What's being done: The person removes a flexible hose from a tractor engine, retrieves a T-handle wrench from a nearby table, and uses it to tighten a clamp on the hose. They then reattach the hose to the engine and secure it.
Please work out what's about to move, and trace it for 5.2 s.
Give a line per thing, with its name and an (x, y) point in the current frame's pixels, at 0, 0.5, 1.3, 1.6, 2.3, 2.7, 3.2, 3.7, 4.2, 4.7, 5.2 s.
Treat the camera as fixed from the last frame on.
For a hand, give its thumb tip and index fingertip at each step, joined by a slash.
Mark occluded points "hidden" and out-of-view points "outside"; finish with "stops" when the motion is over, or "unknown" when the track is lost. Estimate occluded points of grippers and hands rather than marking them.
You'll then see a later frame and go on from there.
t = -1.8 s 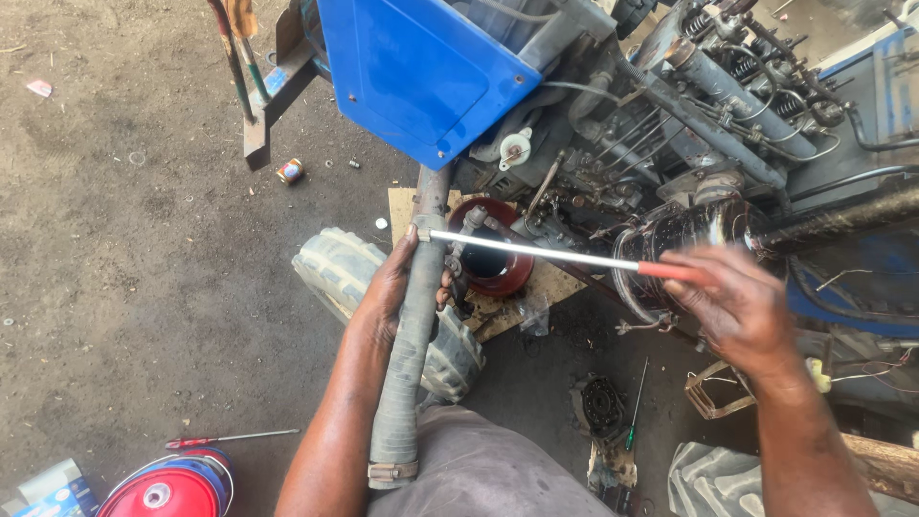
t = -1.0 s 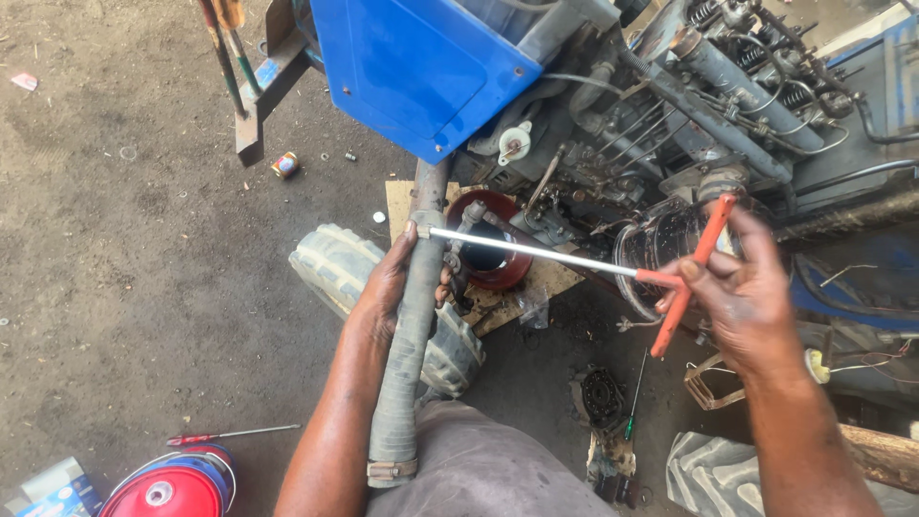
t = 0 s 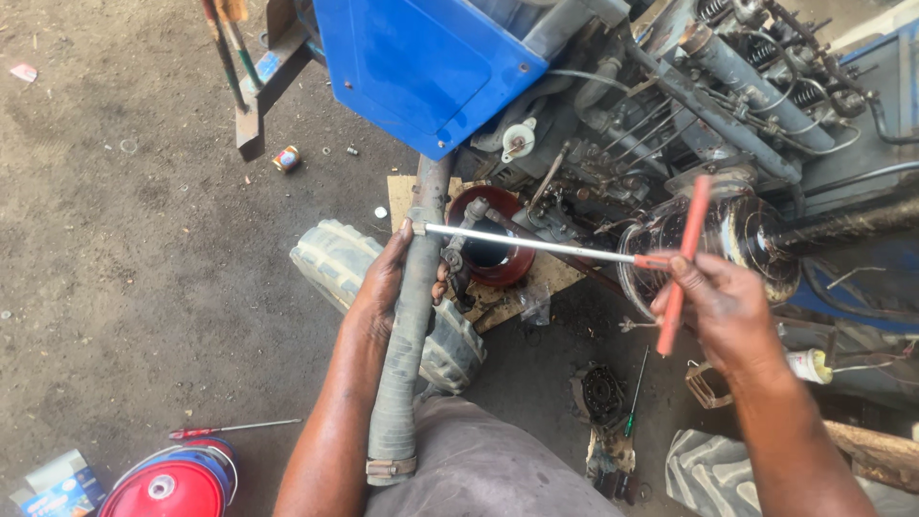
grey ribbed rubber hose: (405, 348) (405, 344) (403, 338) (408, 339) (385, 293) (317, 334) (279, 324) (245, 217) (294, 210) (326, 239) (344, 231)
red T-handle socket wrench: (563, 248) (568, 233) (554, 227) (567, 240) (573, 357) (478, 311) (406, 300) (401, 297) (405, 305) (423, 311) (423, 309)
metal hose clamp: (424, 220) (425, 217) (420, 212) (426, 215) (374, 184) (249, 245) (171, 274) (168, 119) (226, 102) (212, 120) (244, 119)
left hand: (407, 221)/(441, 238) (407, 217)/(448, 238) (400, 216)/(440, 234) (407, 220)/(447, 233) (349, 193)/(394, 204) (218, 264)/(282, 248) (138, 298)/(218, 269) (131, 120)/(201, 129) (188, 98)/(243, 112) (181, 121)/(244, 132) (214, 121)/(269, 131)
right hand: (665, 265)/(654, 243) (685, 268)/(689, 229) (674, 249)/(661, 221) (676, 238)/(666, 244) (676, 343)/(665, 335) (527, 327)/(521, 326) (443, 313)/(446, 318) (436, 313)/(459, 305) (429, 310)/(468, 315) (435, 301)/(452, 306) (444, 295)/(459, 296)

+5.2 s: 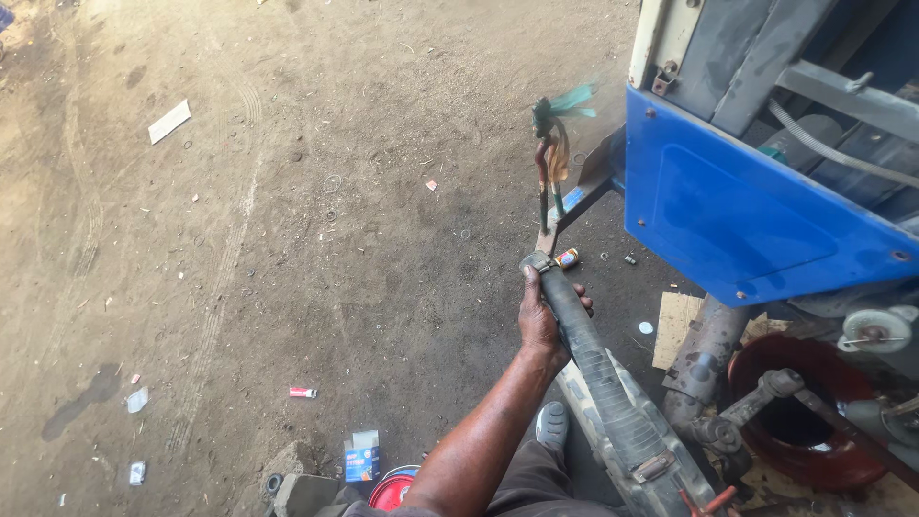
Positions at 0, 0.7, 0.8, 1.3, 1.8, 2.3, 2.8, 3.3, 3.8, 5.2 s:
grey ribbed rubber hose: (597, 376) (639, 369) (659, 365) (792, 350) outside outside outside outside outside outside
red T-handle socket wrench: (669, 468) (670, 448) stops
metal hose clamp: (543, 267) (588, 262) (607, 259) (714, 251) (821, 270) outside outside outside outside outside
left hand: (523, 269)/(558, 275) (567, 270)/(606, 278) (591, 266)/(627, 274) (704, 244)/(714, 262) (839, 329)/(850, 259) outside outside outside outside outside
right hand: (702, 465)/(724, 474) (806, 482)/(800, 442) (770, 480)/(797, 421) (875, 484)/(898, 422) outside outside outside outside outside outside

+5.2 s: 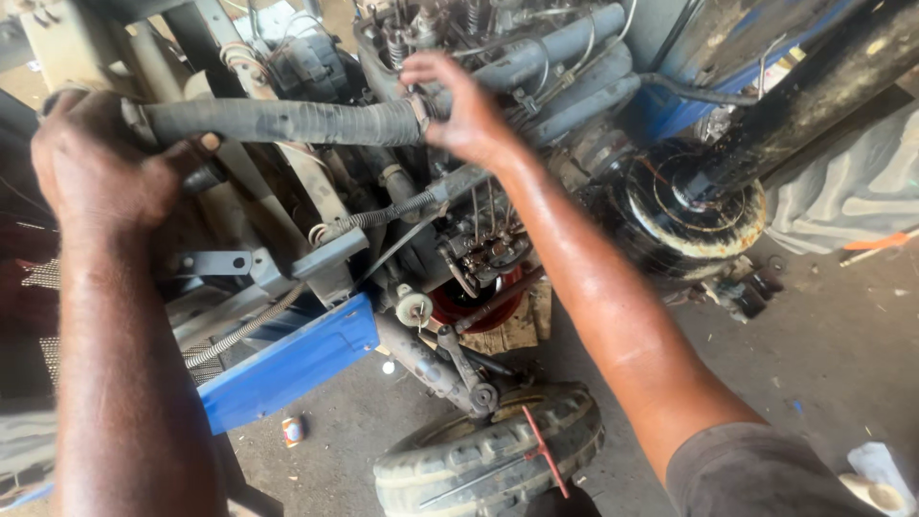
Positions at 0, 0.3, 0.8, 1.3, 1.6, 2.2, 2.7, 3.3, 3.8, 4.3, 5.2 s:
grey ribbed rubber hose: (280, 121) (280, 123) (297, 133) (294, 137) (294, 137) (318, 137) (283, 148) (272, 127) (307, 160) (379, 108) (369, 145)
metal hose clamp: (138, 124) (139, 125) (164, 140) (167, 161) (167, 161) (168, 155) (204, 165) (180, 134) (198, 192) (224, 135) (273, 155)
left hand: (189, 148)/(144, 136) (204, 151)/(153, 134) (228, 160)/(162, 157) (46, 123)/(57, 122) (88, 183)/(79, 185) (159, 183)/(108, 158) (185, 193)/(123, 135) (162, 141)/(145, 94) (201, 229)/(187, 181) (220, 170)/(217, 117) (179, 156)/(190, 125)
right hand: (429, 129)/(405, 70) (453, 96)/(436, 65) (442, 98)/(421, 75) (440, 83)/(436, 60) (431, 80)/(431, 58) (265, 168)/(228, 96) (297, 144)/(266, 134) (286, 124)/(241, 91) (362, 157)/(328, 126) (429, 100)/(391, 68) (427, 157)/(409, 128)

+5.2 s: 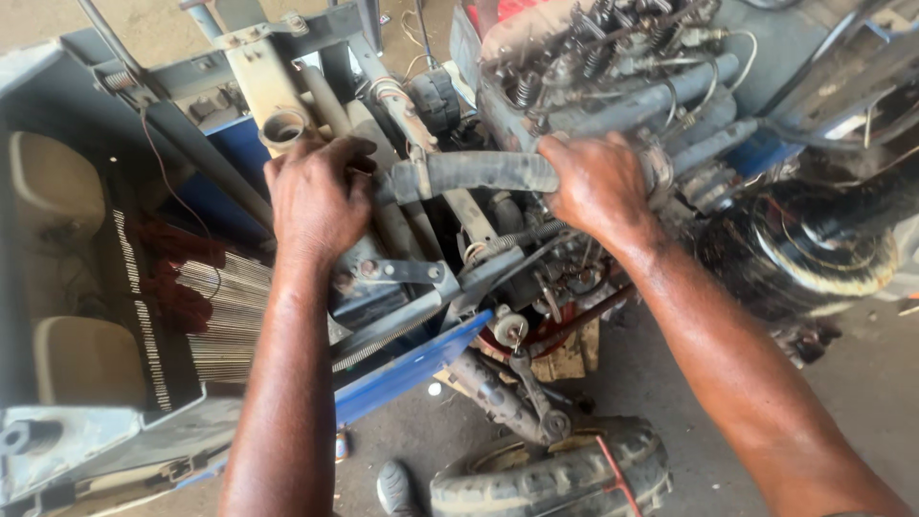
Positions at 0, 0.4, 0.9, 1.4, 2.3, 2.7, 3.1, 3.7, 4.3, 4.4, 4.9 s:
grey ribbed rubber hose: (517, 171) (491, 173) (495, 156) (489, 163) (495, 144) (494, 142) (518, 150) (513, 152) (524, 147) (523, 144) (675, 161)
metal hose clamp: (421, 177) (428, 183) (416, 179) (425, 180) (425, 178) (416, 173) (408, 172) (403, 172) (415, 163) (418, 166) (511, 147)
left hand: (357, 174)/(368, 147) (356, 175)/(359, 138) (324, 162)/(332, 132) (328, 151)/(340, 133) (342, 144)/(355, 126) (385, 163)/(378, 144) (417, 197)/(390, 146) (423, 207)/(392, 160) (437, 196)/(402, 167) (439, 191)/(411, 152) (518, 186)/(509, 123)
right hand: (559, 184)/(548, 157) (547, 193)/(528, 160) (535, 147)/(538, 139) (520, 205)/(498, 143) (460, 195)/(447, 167) (445, 172)/(415, 148) (443, 188)/(414, 132) (453, 168)/(433, 137) (461, 176)/(444, 153) (464, 156)/(439, 139) (582, 167)/(558, 113)

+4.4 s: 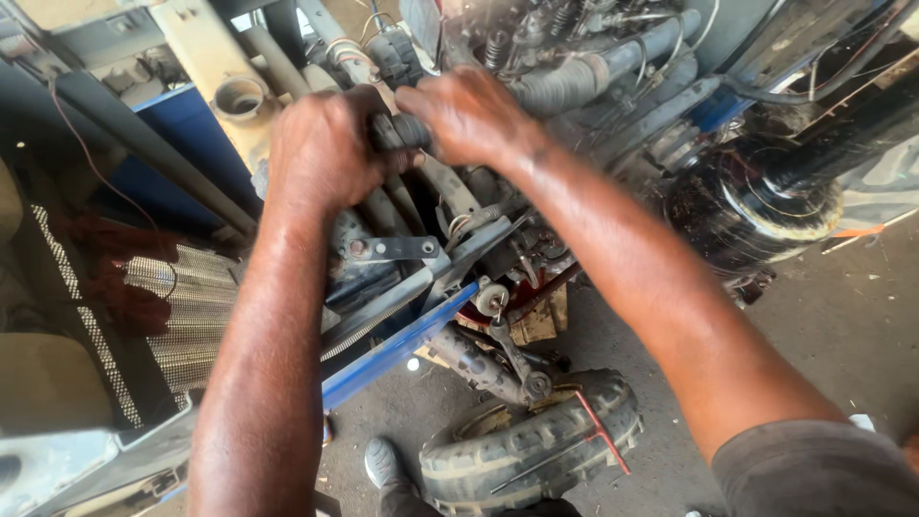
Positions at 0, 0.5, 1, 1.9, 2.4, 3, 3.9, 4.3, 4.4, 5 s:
grey ribbed rubber hose: (495, 103) (653, 112) (665, 317) (650, 429) (618, 461) (628, 450) (629, 444) (624, 451) (625, 452) (603, 444)
metal hose clamp: (385, 132) (488, 106) (543, 315) (505, 504) (514, 468) (505, 436) (511, 455) (512, 452) (510, 446) (501, 455)
left hand: (411, 157)/(377, 116) (498, 146)/(484, 78) (538, 361)/(530, 289) (509, 482)/(517, 480) (507, 451)/(499, 428) (514, 473)/(485, 411) (519, 491)/(497, 423) (526, 490)/(503, 421) (524, 485)/(504, 413) (520, 491)/(496, 404)
right hand: (433, 119)/(405, 102) (558, 125)/(532, 67) (590, 319)/(593, 274) (591, 438)/(594, 395) (563, 475)/(565, 419) (567, 460)/(576, 418) (575, 427)/(561, 404) (565, 439)/(549, 412) (564, 441)/(550, 409) (548, 442)/(526, 421)

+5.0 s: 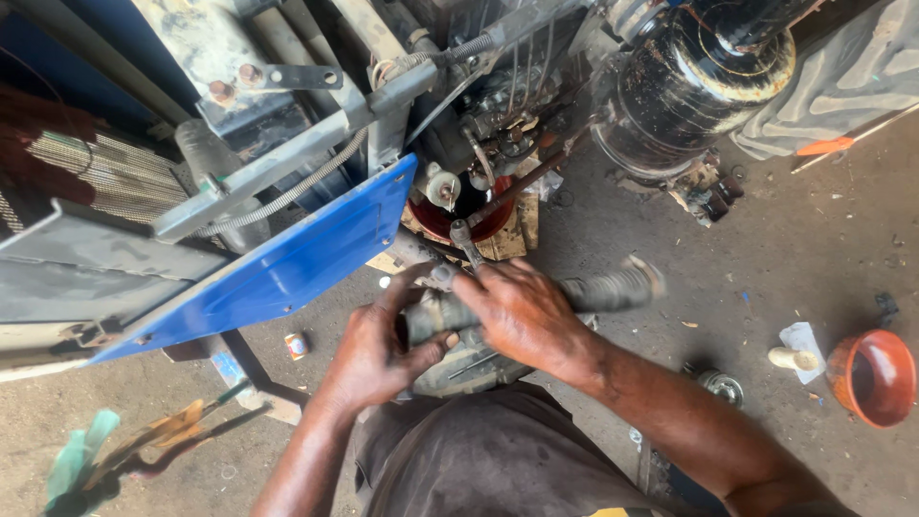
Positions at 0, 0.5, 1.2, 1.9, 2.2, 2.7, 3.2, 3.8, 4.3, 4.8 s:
grey ribbed rubber hose: (531, 302) (499, 288) (525, 327) (406, 352) (402, 351) (389, 345) (384, 339) (381, 346) (379, 345) (364, 349)
red T-handle socket wrench: (474, 368) (474, 368) (525, 338) (546, 430) (507, 451) (489, 454) (445, 491) (428, 490) outside outside
metal hose clamp: (434, 313) (428, 335) (487, 363) (382, 385) (373, 388) (363, 384) (364, 367) (356, 374) (355, 378) (341, 380)
left hand: (449, 342)/(431, 269) (440, 344)/(428, 322) (509, 369)/(481, 364) (403, 395)/(388, 358) (397, 399)/(375, 361) (383, 399)/(361, 362) (385, 388)/(353, 351) (377, 387)/(358, 356) (377, 387)/(357, 357) (361, 387)/(343, 360)
right hand: (482, 305)/(460, 285) (536, 306)/(556, 272) (533, 317)/(537, 322) (647, 446)/(620, 433) (618, 448)/(590, 438) (609, 449)/(582, 438) (572, 511)/(556, 460) (557, 479)/(511, 457) (512, 515)/(520, 460) (544, 450)/(536, 384)

